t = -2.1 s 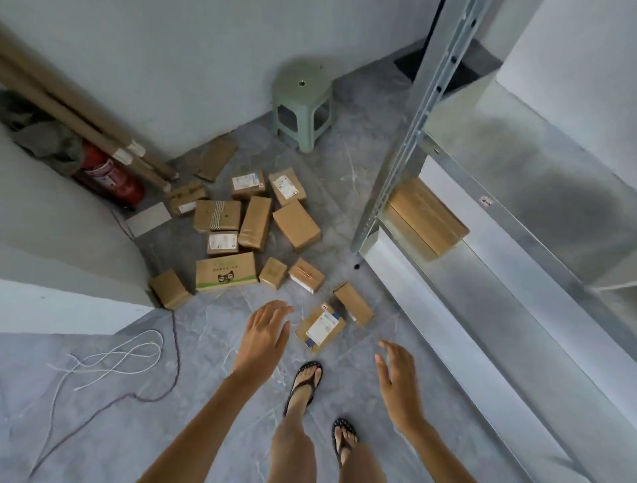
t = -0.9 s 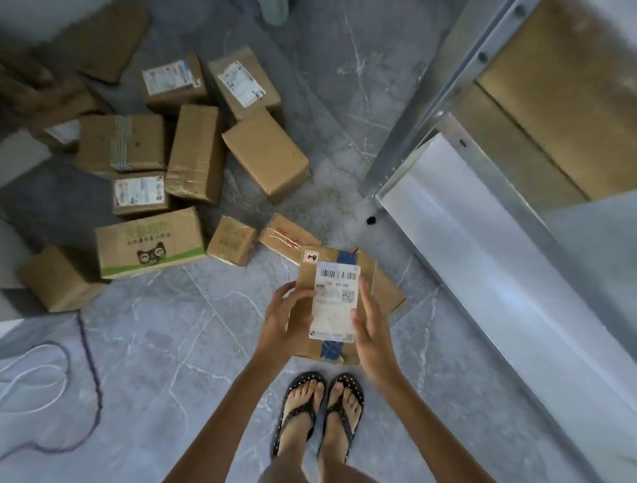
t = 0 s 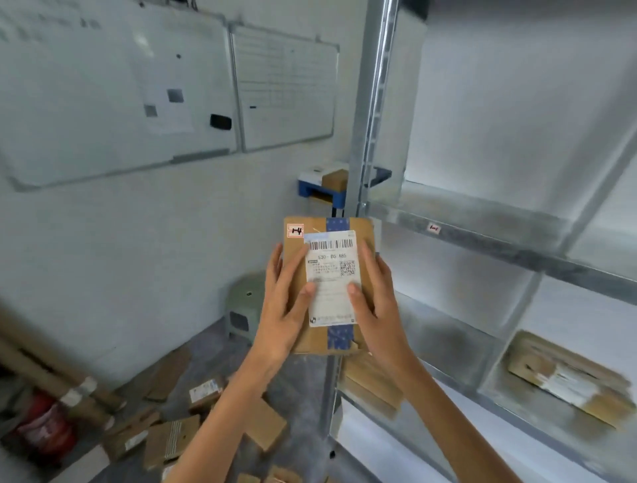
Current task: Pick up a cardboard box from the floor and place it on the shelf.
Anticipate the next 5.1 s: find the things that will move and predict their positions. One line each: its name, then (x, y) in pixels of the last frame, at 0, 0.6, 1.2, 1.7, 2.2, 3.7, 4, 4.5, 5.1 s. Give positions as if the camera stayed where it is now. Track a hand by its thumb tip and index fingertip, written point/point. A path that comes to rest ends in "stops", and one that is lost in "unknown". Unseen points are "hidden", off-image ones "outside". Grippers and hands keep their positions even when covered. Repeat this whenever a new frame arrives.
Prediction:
cardboard box with blue tape and white label: (329, 285) outside hidden hidden hidden hidden hidden hidden hidden
left hand: (315, 280)/(305, 245) (604, 395)/(609, 311) unknown
right hand: (348, 280)/(363, 245) outside unknown

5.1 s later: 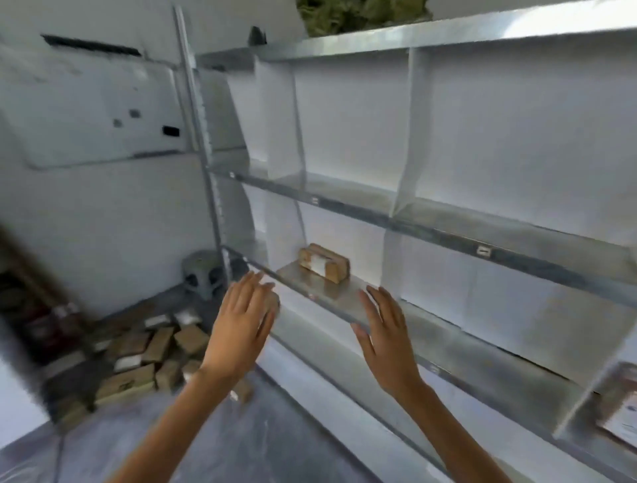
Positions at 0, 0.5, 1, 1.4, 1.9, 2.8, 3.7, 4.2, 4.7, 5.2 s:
small cardboard box with handwritten white label: (191, 371) (191, 371) (191, 371) (191, 371) (191, 371) (191, 371) (161, 273) (146, 181) (153, 170) (172, 169)
left hand: (273, 305)/(269, 290) (30, 391)/(32, 378) (33, 315)/(35, 313) (46, 292)/(48, 290) (84, 273)/(88, 273) (151, 345)/(153, 343) (147, 260)/(150, 252) (121, 167)/(117, 160) (120, 150)/(121, 144) (128, 152)/(127, 137)
right hand: (355, 316)/(360, 289) (182, 346)/(189, 332) (153, 304)/(156, 298) (135, 284)/(142, 282) (138, 270)/(147, 272) (170, 349)/(172, 349) (147, 258)/(160, 262) (132, 175)/(145, 180) (140, 157)/(157, 161) (153, 151)/(164, 153)

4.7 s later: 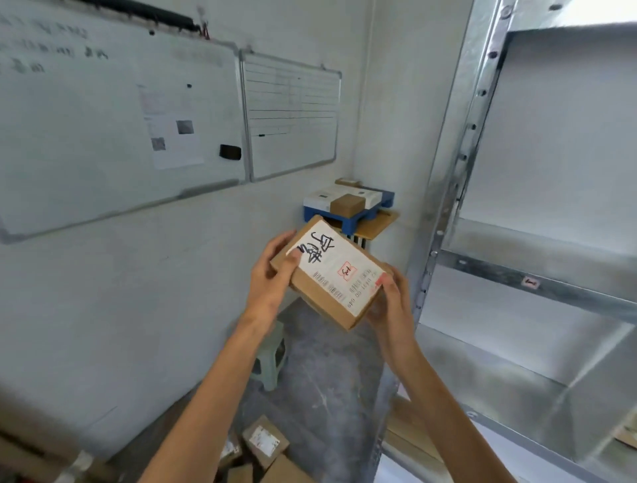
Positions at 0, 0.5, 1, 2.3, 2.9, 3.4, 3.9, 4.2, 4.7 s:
small cardboard box with handwritten white label: (333, 272) (425, 293) (502, 336) hidden hidden hidden hidden hidden hidden
left hand: (297, 249)/(293, 230) (386, 281)/(381, 235) (482, 341)/(485, 281) unknown
right hand: (378, 277)/(377, 267) (475, 280)/(464, 269) (512, 344)/(580, 303) unknown

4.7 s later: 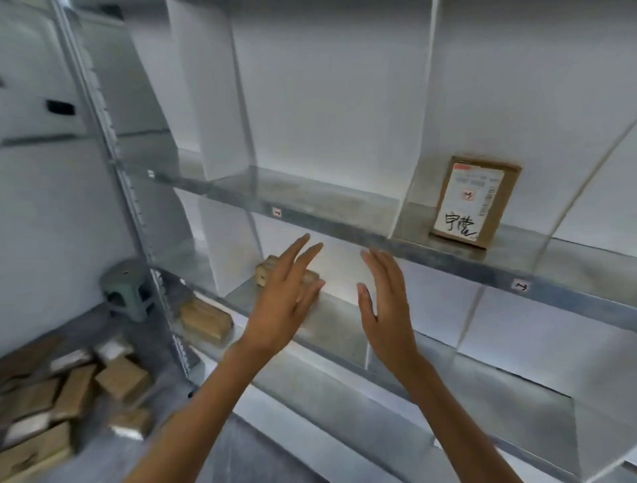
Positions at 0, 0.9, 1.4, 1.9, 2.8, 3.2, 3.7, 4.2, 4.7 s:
cardboard box with green stripe and cat logo: (34, 456) (34, 456) (34, 456) (34, 456) (34, 456) (26, 457) outside outside outside
left hand: (321, 277)/(320, 245) outside outside outside outside outside outside outside outside
right hand: (360, 282)/(364, 251) (39, 402)/(36, 390) outside outside (38, 409)/(49, 409) (35, 423)/(62, 420) outside/(6, 304) outside outside

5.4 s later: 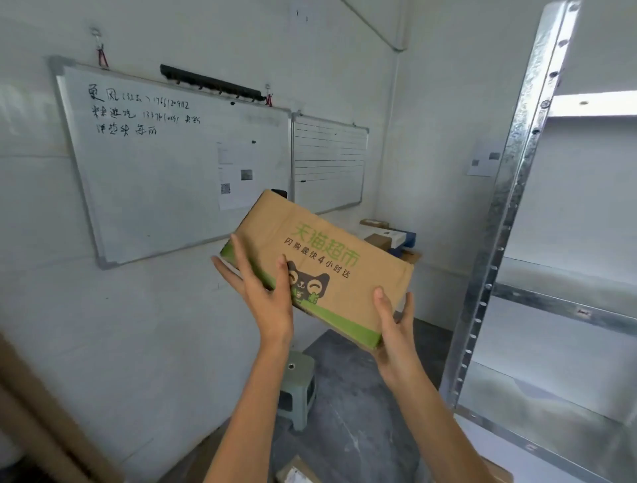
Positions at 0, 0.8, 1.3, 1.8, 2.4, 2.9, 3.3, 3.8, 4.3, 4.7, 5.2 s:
cardboard box with green stripe and cat logo: (318, 270) (521, 338) outside outside outside outside outside outside outside outside hidden
left hand: (283, 255)/(237, 234) (530, 330)/(515, 284) (634, 329)/(617, 289) outside outside outside outside outside outside outside unknown
right hand: (375, 293)/(405, 285) (563, 336)/(570, 282) outside outside outside outside outside outside outside unknown

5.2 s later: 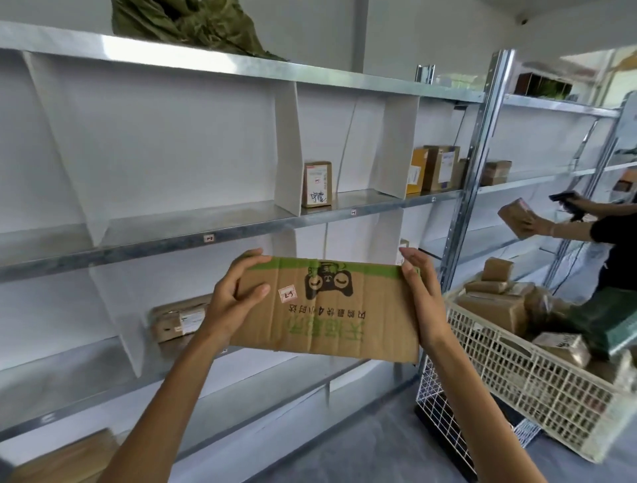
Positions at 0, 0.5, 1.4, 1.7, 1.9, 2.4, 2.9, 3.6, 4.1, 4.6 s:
cardboard box with green stripe and cat logo: (324, 308) (355, 278) (354, 272) (341, 283) (333, 288) (313, 290) (305, 288) (305, 288) hidden hidden
left hand: (271, 285)/(269, 260) (325, 259)/(321, 247) (359, 255)/(348, 246) (342, 267)/(332, 252) (334, 275)/(324, 256) (315, 285)/(303, 272) (343, 280)/(328, 270) outside outside outside
right hand: (405, 266)/(397, 254) (409, 269)/(416, 239) (385, 254)/(388, 233) (370, 266)/(373, 240) (360, 277)/(362, 249) (342, 279)/(343, 258) (361, 271)/(355, 264) (333, 402)/(322, 414) outside outside

